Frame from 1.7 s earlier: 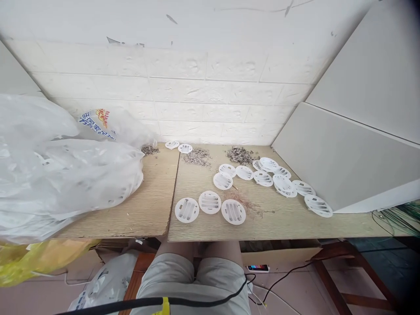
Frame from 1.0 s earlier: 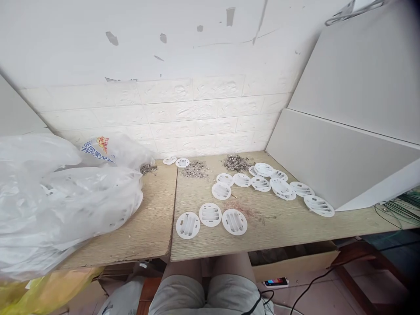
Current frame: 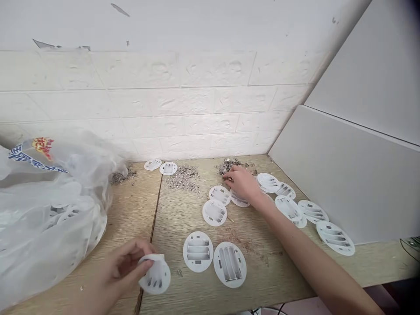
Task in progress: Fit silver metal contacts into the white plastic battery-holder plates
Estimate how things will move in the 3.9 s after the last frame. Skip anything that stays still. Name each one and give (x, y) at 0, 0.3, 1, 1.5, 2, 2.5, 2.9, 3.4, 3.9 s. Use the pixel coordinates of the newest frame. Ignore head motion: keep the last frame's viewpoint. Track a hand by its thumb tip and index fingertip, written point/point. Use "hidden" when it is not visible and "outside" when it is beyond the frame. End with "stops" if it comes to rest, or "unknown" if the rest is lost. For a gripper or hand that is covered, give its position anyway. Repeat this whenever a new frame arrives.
white round battery-holder plate: (155, 275) (147, 227) (190, 196) (194, 204) (194, 204) (194, 208) (194, 209) (192, 200) (192, 203)
small silver metal contact: hidden hidden (193, 188) (190, 194) (190, 195) (190, 199) (189, 199) (196, 192) (191, 197)
left hand: (156, 258)/(152, 263) (152, 208)/(148, 210) (182, 200)/(188, 185) (184, 203)/(190, 196) (184, 206)/(193, 198) (182, 206)/(193, 202) (182, 208)/(192, 203) (181, 201)/(187, 195) (184, 208)/(187, 195)
right hand: (228, 179)/(224, 179) (230, 175)/(224, 179) (191, 188)/(192, 187) (190, 195)/(193, 195) (189, 198)/(193, 196) (189, 201)/(192, 196) (187, 203)/(192, 198) (196, 196)/(198, 192) (192, 200)/(195, 198)

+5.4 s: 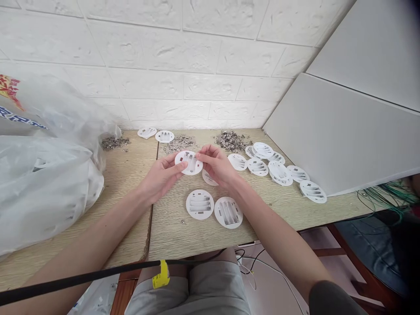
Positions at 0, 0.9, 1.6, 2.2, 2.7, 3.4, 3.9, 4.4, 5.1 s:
white round battery-holder plate: (189, 163) (183, 156) (184, 156) (182, 158) (182, 158) (180, 155) stops
thin wooden stick: hidden hidden (257, 154) (207, 147) (208, 151) (216, 147) (213, 145) (208, 150) (209, 152)
left hand: (190, 163)/(192, 153) (177, 151)/(184, 150) (178, 152)/(184, 150) (177, 153)/(181, 155) (177, 155)/(181, 153) (171, 152)/(180, 147) (173, 153)/(180, 145) (177, 155)/(179, 149) (171, 151)/(180, 149)
right hand: (194, 156)/(201, 154) (229, 178)/(225, 179) (236, 155)/(236, 156) (194, 153)/(195, 151) (192, 155)/(192, 155) (202, 148)/(201, 147) (203, 147)/(201, 146) (197, 151)/(193, 151) (198, 154)/(192, 153)

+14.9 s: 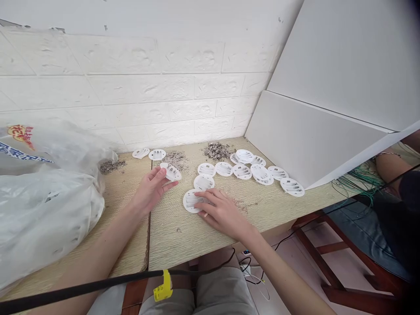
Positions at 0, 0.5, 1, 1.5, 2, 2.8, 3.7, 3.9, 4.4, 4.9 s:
white round battery-holder plate: (171, 171) (169, 168) (171, 171) (171, 172) (170, 173) (162, 173) stops
thin wooden stick: (205, 214) (199, 188) (192, 160) (192, 162) (189, 159) (191, 160) (187, 160) stops
left hand: (167, 168)/(168, 169) (167, 169)/(169, 163) (164, 167)/(170, 169) (165, 168)/(173, 168) (159, 162)/(170, 164) (151, 160)/(165, 164) stops
right hand: (201, 211)/(196, 208) (177, 164)/(173, 162) (204, 145)/(186, 157) (179, 160)/(181, 161) (185, 154)/(182, 161) (180, 158)/(177, 163) stops

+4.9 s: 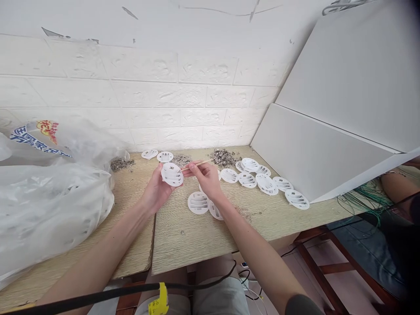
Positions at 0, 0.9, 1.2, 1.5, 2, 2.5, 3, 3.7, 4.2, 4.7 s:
white round battery-holder plate: (172, 174) (177, 178) (174, 178) (175, 180) (181, 177) (174, 177) (175, 182) stops
white round battery-holder plate: (198, 202) (198, 202) (198, 202) (198, 202) (198, 202) (196, 203) (196, 189) hidden hidden hidden
thin wooden stick: (197, 164) (192, 169) (192, 169) (192, 170) (197, 165) (203, 216) (208, 183) (184, 182) (183, 186) (183, 187)
left hand: (163, 161)/(175, 165) (171, 167)/(178, 172) (168, 166)/(176, 171) (169, 167)/(176, 171) (175, 171)/(182, 170) (174, 175)/(174, 169) (175, 174)/(171, 176) stops
right hand: (189, 164)/(186, 167) (186, 169)/(184, 173) (185, 168)/(183, 172) (185, 170)/(183, 175) (190, 163)/(186, 167) (199, 206)/(190, 205) (196, 174)/(192, 174) (174, 173)/(170, 174) stops

